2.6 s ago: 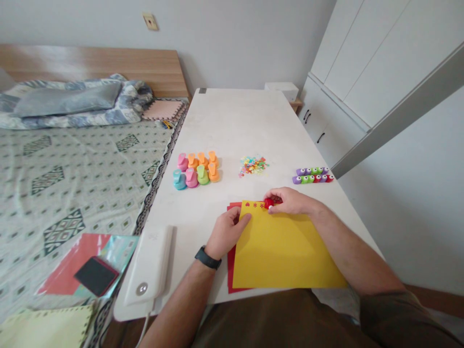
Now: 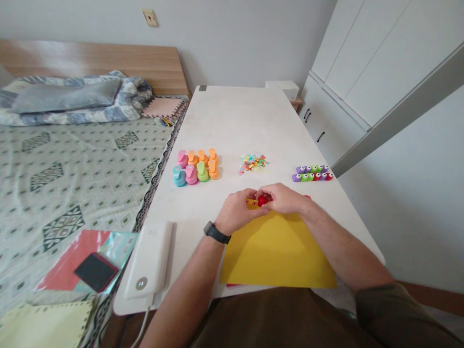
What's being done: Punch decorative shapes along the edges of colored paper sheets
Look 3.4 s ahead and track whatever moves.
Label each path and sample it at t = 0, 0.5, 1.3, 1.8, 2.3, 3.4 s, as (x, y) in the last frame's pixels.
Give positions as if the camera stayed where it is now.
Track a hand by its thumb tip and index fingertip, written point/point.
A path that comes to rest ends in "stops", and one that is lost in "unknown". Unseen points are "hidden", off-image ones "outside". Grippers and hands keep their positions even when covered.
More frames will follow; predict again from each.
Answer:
small red craft punch: (262, 201) (260, 200) (261, 200) (263, 198) (266, 186) (261, 168)
left hand: (268, 210)/(261, 197) (268, 212)/(260, 196) (268, 212)/(260, 197) (255, 206)/(256, 197) stops
right hand: (264, 209)/(258, 203) (263, 207)/(259, 204) (262, 209)/(258, 204) (263, 208)/(257, 200) (266, 187)/(262, 186) (259, 166)/(258, 167)

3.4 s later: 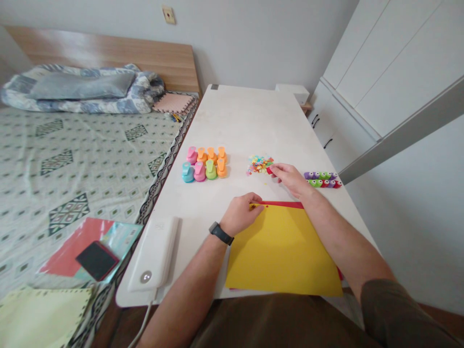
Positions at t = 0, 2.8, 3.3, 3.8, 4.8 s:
small red craft punch: (270, 170) (187, 185) stops
small purple craft punch: (309, 175) (309, 175) (309, 175) (308, 175) (273, 197)
right hand: (269, 168)/(267, 169) (219, 185)/(222, 178) (308, 169)/(308, 162) (310, 174)/(310, 173) (277, 200)/(276, 197)

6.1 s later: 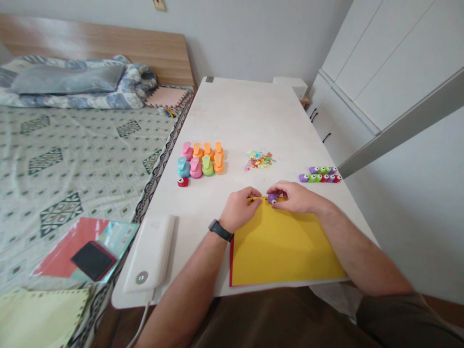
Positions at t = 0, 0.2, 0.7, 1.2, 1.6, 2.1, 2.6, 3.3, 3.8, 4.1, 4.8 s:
small purple craft punch: (273, 199) (273, 199) (273, 199) (273, 200) (273, 200) (273, 200) (270, 200) (269, 200) (271, 202) (273, 196) (271, 180)
left hand: (259, 199)/(261, 197) (260, 199)/(262, 198) (260, 199)/(262, 198) (261, 200)/(262, 199) (261, 200)/(263, 199) (261, 200)/(262, 197) (274, 212)/(268, 193) (273, 210)/(267, 198) (270, 213)/(262, 195) (258, 204)/(260, 201) (259, 203)/(260, 199)
right hand: (274, 205)/(268, 195) (275, 207)/(268, 196) (274, 206)/(267, 198) (274, 207)/(268, 199) (273, 207)/(268, 200) (273, 206)/(268, 200) (272, 207)/(264, 200) (269, 207)/(265, 202) (271, 209)/(264, 202) (273, 203)/(268, 195) (274, 174)/(268, 180)

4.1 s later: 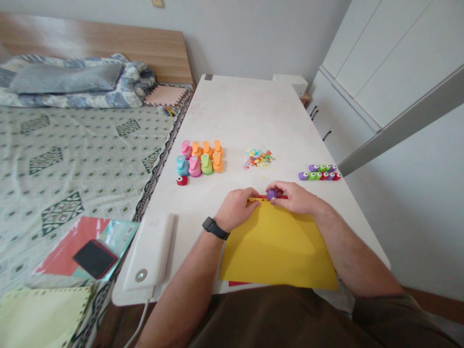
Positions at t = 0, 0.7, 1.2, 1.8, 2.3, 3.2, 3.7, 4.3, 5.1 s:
small purple craft punch: (272, 194) (271, 177) (265, 166) (267, 167) (269, 164) (275, 161) (279, 159) (278, 164) (279, 164)
right hand: (272, 201)/(267, 193) (273, 173)/(267, 178) (263, 162)/(262, 168) (266, 162)/(265, 169) (270, 157)/(267, 167) (278, 152)/(270, 165) (283, 151)/(275, 164) (281, 156)/(275, 167) (284, 155)/(274, 168)

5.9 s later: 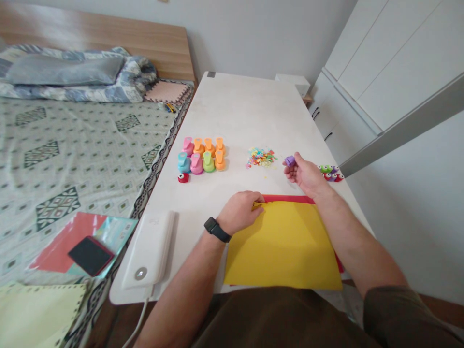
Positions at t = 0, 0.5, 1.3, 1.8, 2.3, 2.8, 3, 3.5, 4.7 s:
small purple craft punch: (290, 161) (289, 167) (282, 182) (282, 182) (285, 177) (283, 173) (279, 172) (269, 177) (197, 180)
yellow paper sheet: (281, 244) (284, 247) (284, 248) (284, 247) (284, 249) (282, 252) (283, 252) (281, 253) (281, 257)
left hand: (262, 208)/(263, 205) (262, 214)/(265, 212) (267, 216)/(267, 221) (265, 220)/(268, 206) (271, 236)/(271, 219) (267, 233)/(271, 224) (266, 232)/(270, 223) stops
right hand: (296, 152)/(286, 165) (294, 159)/(287, 172) (287, 174)/(280, 186) (288, 176)/(281, 187) (289, 173)/(282, 178) (288, 170)/(281, 172) (283, 168)/(277, 173) (273, 170)/(271, 176) (193, 178)/(198, 179)

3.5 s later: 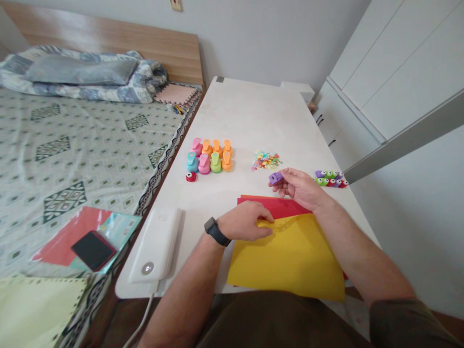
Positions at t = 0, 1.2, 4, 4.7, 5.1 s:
small purple craft punch: (276, 179) (204, 179) (209, 168) (204, 176) (198, 176)
right hand: (280, 172)/(277, 178) (202, 177)/(206, 178) (212, 163)/(211, 170) (205, 176)/(207, 176) (196, 178)/(201, 177)

